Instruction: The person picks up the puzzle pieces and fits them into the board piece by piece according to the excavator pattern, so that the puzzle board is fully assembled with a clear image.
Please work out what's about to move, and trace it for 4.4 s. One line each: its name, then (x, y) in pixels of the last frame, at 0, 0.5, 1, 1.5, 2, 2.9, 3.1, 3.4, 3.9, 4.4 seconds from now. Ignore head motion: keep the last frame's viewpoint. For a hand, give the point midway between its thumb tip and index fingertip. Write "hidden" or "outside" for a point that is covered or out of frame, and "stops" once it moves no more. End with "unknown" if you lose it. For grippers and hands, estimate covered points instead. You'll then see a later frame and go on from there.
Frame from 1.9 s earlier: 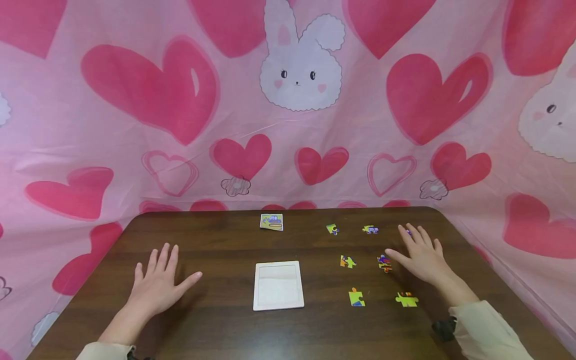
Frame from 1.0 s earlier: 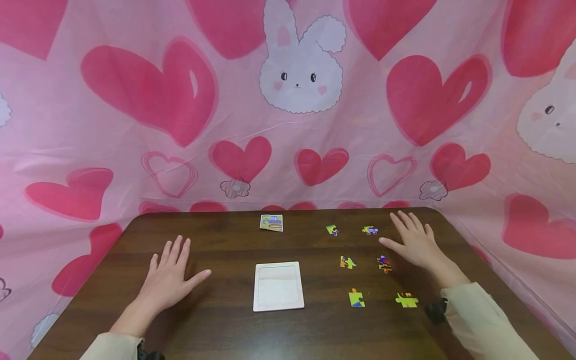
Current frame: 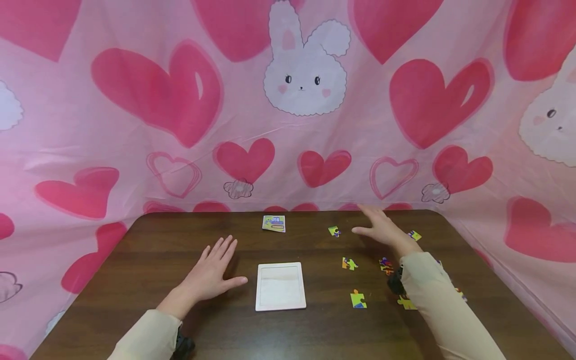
green corner puzzle piece with yellow and black joint: (334, 231) (334, 231) (334, 231) (334, 233) (333, 234) (329, 229) (319, 224) (303, 230) (273, 261) (267, 275)
left hand: (240, 263) (256, 281) (260, 290) unknown
right hand: (357, 218) (344, 226) (336, 233) (336, 235) (336, 236) (332, 231) (321, 227) (306, 234) (275, 265) (267, 279)

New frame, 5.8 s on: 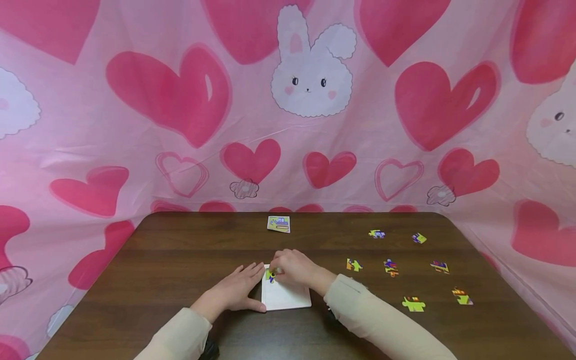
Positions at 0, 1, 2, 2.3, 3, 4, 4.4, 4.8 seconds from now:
green puzzle piece with blue cab windows: (377, 234) (377, 234) (377, 234) (377, 234) (376, 232) (362, 220) (342, 218) (317, 232)
right hand: (272, 279) (309, 230) (378, 226) (383, 234) (381, 237) (367, 224) (347, 223) (321, 237)

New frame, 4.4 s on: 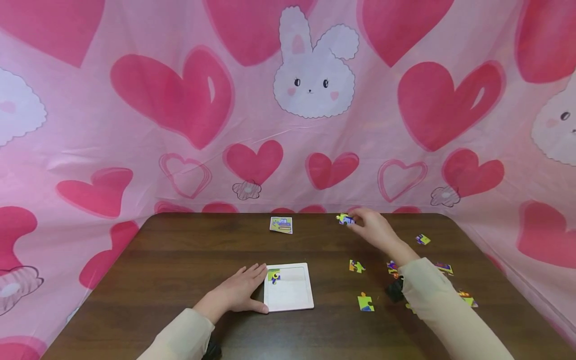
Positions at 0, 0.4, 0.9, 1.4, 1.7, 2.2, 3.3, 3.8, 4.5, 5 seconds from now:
green puzzle piece with blue cab windows: (345, 219) (319, 233) (295, 257) (286, 273) stops
right hand: (349, 224) (324, 238) (298, 263) (286, 277) (286, 280) (285, 281) (337, 217) (382, 206) (429, 234) unknown

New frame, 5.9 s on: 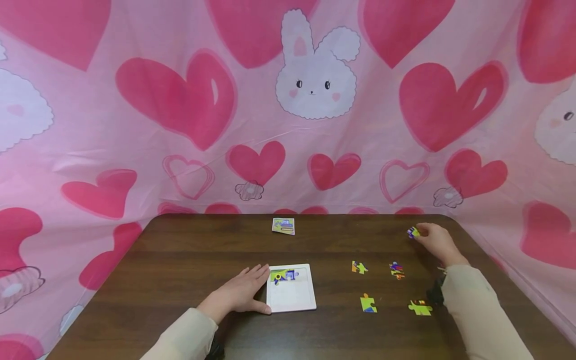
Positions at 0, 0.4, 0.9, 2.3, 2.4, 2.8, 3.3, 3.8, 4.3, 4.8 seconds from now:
green corner puzzle piece with blue patch: (414, 232) (387, 221) (349, 226) (303, 273) stops
right hand: (419, 235) (392, 222) (352, 229) (301, 281) (301, 281) (300, 281) (300, 279) (330, 259) (357, 263) (363, 273)

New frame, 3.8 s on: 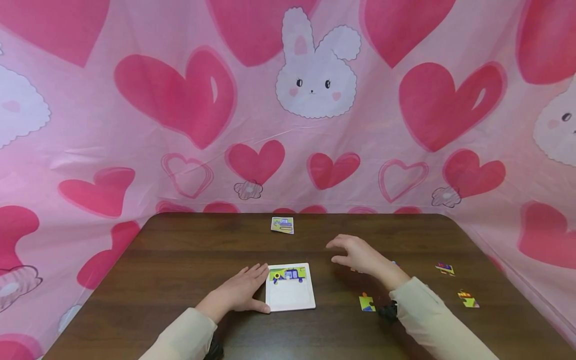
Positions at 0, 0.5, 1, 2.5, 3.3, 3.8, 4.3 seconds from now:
green and orange edge puzzle piece: (358, 266) (358, 266) (359, 266) (322, 262) (279, 287) stops
right hand: (330, 258) (356, 263) (362, 273) (326, 268) (284, 290) (281, 291) (276, 293)

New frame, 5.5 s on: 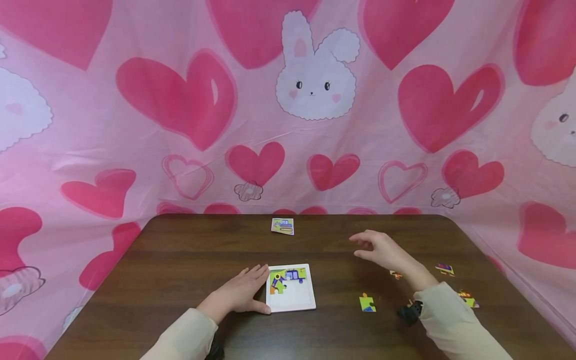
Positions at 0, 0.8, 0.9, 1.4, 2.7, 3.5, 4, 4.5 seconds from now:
purple, red and orange puzzle piece: (395, 274) (395, 269) (395, 269) (395, 269) (322, 268) (292, 285) stops
right hand: (354, 251) (398, 273) (400, 276) (402, 277) (327, 274) (294, 289) stops

